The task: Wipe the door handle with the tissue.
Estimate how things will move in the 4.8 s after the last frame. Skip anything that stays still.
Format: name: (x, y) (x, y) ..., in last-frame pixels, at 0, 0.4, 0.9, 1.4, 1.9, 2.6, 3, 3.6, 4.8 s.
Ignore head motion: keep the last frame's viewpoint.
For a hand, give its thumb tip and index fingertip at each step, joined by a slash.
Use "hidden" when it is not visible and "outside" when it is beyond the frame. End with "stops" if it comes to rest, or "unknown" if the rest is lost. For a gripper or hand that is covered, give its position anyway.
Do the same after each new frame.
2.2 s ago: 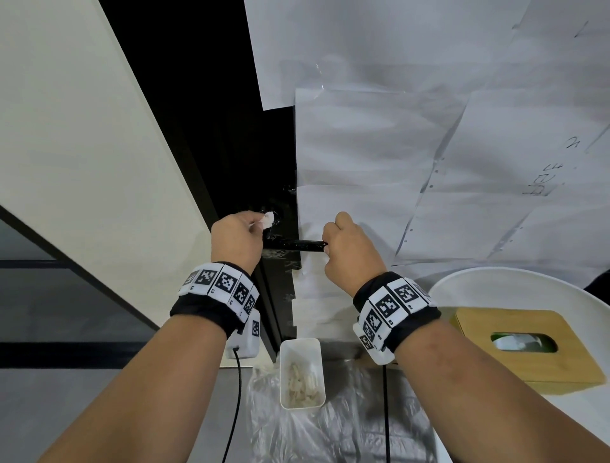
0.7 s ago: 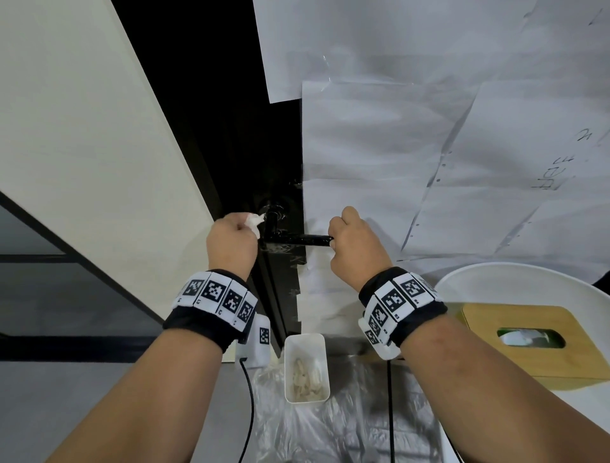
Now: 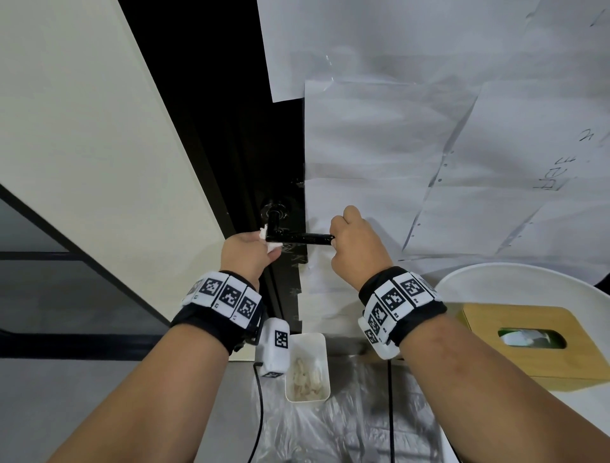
crumpled white tissue: (270, 242) (265, 218) (293, 237) (281, 220) (271, 231) (269, 245) (267, 233) (301, 225) (282, 221)
left hand: (265, 247)/(269, 236) (252, 217)/(259, 207) (283, 242)/(292, 233) (277, 223)/(283, 217) (257, 228)/(268, 223) (266, 241)/(267, 238) (261, 233)/(263, 228) (298, 229)/(300, 221) (262, 232)/(278, 216)

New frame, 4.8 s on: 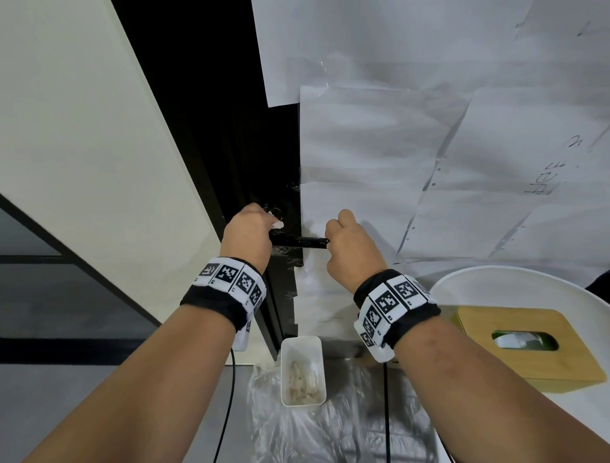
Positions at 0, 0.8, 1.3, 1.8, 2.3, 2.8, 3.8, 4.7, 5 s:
crumpled white tissue: (277, 224) (275, 234) (263, 222) (279, 252) (293, 236) (295, 238) (334, 241) (295, 224) (298, 239)
left hand: (257, 235)/(274, 220) (257, 239)/(274, 229) (259, 226)/(264, 224) (277, 256)/(284, 245) (284, 237)/(281, 222) (269, 237)/(275, 227) (269, 237)/(276, 231) (271, 241)/(278, 232) (271, 237)/(276, 225)
right hand: (341, 247)/(331, 244) (342, 247)/(332, 244) (341, 247)/(332, 245) (340, 246)/(333, 243) (296, 244)/(300, 233) (301, 239)/(305, 240) (353, 249)/(340, 247) (302, 232)/(295, 239) (317, 256)/(311, 249)

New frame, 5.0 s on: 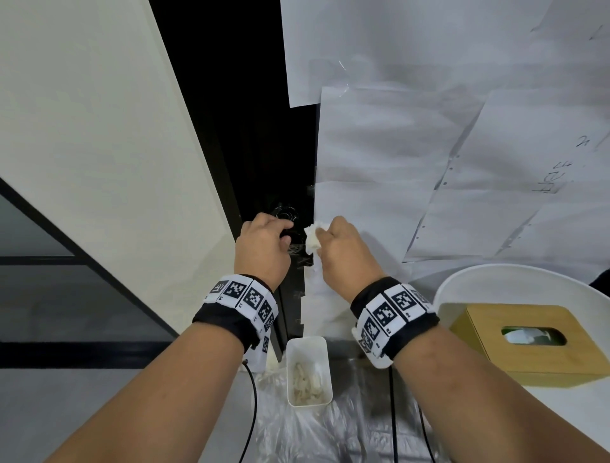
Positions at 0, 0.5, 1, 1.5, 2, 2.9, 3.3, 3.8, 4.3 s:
crumpled white tissue: (313, 238) (327, 234) (311, 232) (285, 226) (286, 245) (287, 219) (299, 236) (311, 237) (311, 239)
left hand: (286, 235)/(290, 224) (314, 243)/(323, 239) (316, 237)/(304, 240) (283, 236)/(286, 230) (275, 241)/(285, 242) (285, 225)/(288, 225) (274, 250)/(299, 232) (306, 241)/(307, 241) (301, 243)/(307, 247)
right hand: (332, 254)/(326, 247) (345, 243)/(335, 234) (345, 241)/(341, 241) (345, 239)/(341, 240) (345, 239)/(340, 240) (345, 240)/(340, 242) (344, 238)/(341, 240) (321, 242)/(322, 238) (333, 250)/(329, 252)

